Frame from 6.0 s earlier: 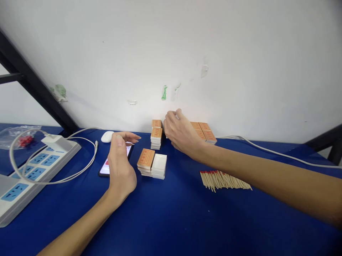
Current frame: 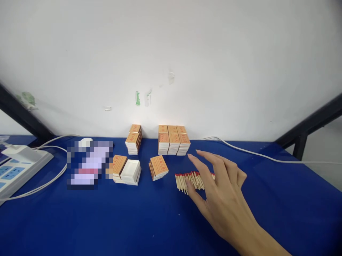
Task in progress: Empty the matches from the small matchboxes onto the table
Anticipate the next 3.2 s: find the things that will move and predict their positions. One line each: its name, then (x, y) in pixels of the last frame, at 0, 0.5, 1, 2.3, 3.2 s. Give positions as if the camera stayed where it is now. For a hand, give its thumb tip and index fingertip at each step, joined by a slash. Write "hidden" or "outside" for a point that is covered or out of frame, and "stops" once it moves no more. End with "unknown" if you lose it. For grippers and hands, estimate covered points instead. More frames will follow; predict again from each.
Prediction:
right hand: (192, 175)/(190, 159) (191, 178)/(188, 162) (190, 178)/(184, 163) (186, 185)/(178, 172) (186, 185)/(178, 173)

